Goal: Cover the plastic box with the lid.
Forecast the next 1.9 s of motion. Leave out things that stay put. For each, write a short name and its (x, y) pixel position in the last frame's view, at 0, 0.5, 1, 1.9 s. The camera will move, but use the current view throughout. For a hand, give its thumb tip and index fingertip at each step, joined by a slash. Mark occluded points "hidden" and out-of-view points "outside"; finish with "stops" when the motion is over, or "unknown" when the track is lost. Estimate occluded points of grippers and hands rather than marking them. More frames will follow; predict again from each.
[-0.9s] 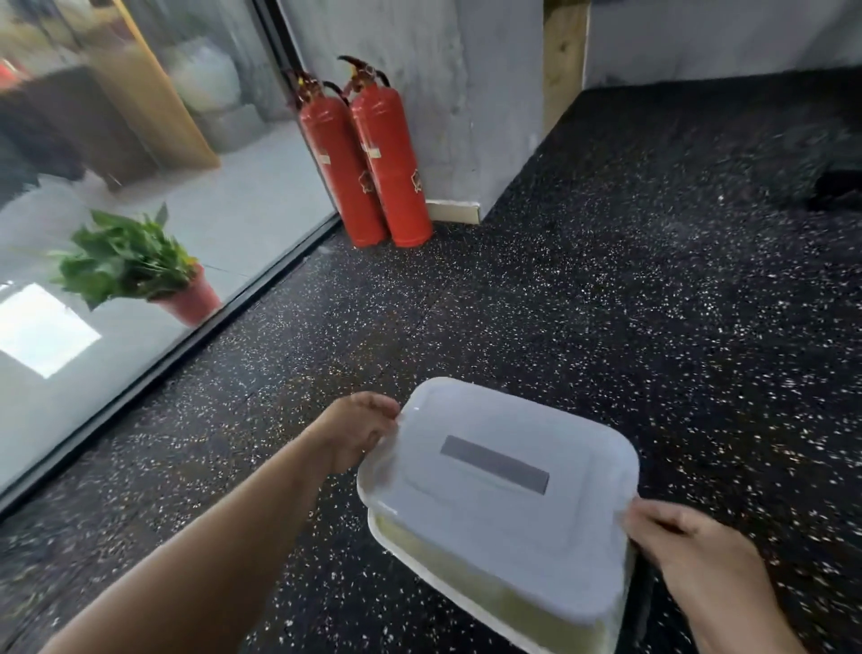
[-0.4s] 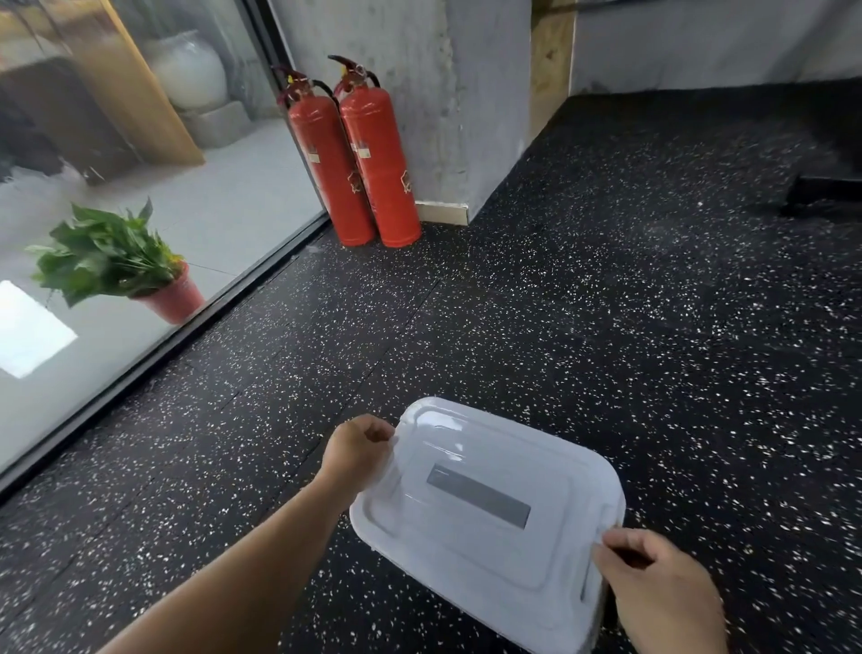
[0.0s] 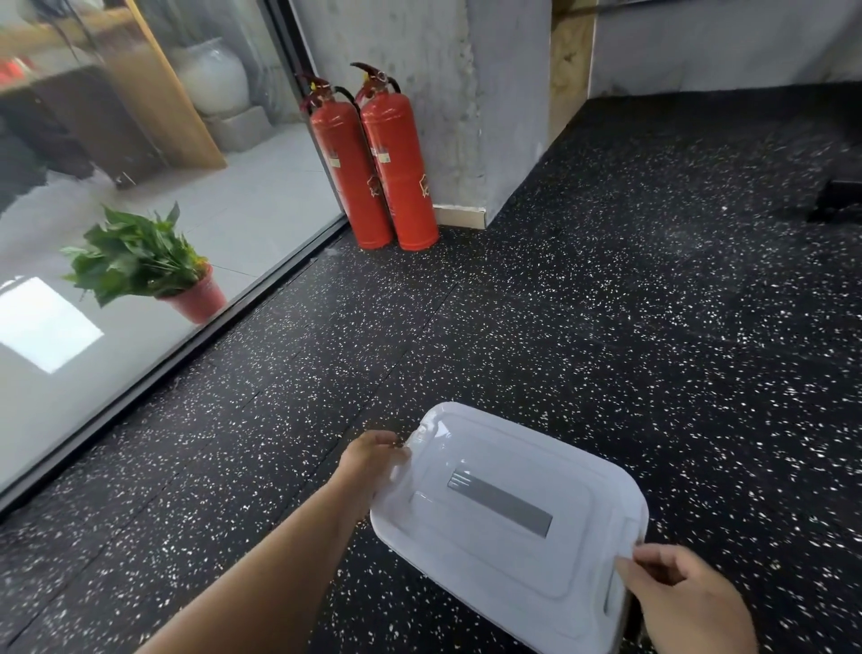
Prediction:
left hand: (411, 454)/(402, 441) (416, 460)/(414, 455) (418, 462)/(421, 460) (416, 459)/(418, 461)
right hand: (604, 569)/(616, 564) (610, 569)/(633, 560) (628, 551)/(648, 519) (638, 584)/(616, 547)

